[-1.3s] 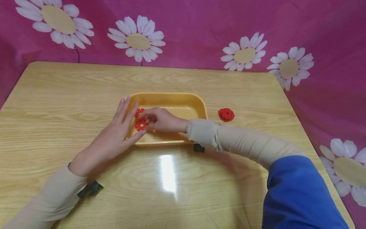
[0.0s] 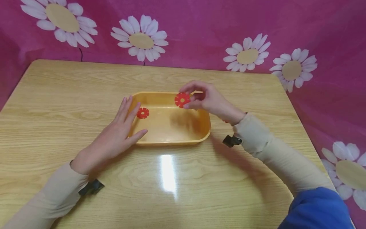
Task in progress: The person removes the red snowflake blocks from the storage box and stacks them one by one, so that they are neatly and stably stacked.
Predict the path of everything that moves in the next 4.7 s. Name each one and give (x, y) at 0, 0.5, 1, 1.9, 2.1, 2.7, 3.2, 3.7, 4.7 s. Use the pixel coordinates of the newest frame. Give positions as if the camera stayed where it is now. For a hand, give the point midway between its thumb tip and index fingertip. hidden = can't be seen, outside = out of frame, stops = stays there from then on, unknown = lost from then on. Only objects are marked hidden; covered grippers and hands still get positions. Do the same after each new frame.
red snowflake block: (182, 100) (229, 107) (229, 115) stops
red snowflake block: (143, 113) (143, 113) (143, 113) (143, 113) (143, 113) (143, 113) (143, 116) (144, 118) (222, 100)
right hand: (185, 101) (229, 105) (231, 108) (171, 102) (160, 105) (147, 110) (147, 114) (147, 120) (217, 98)

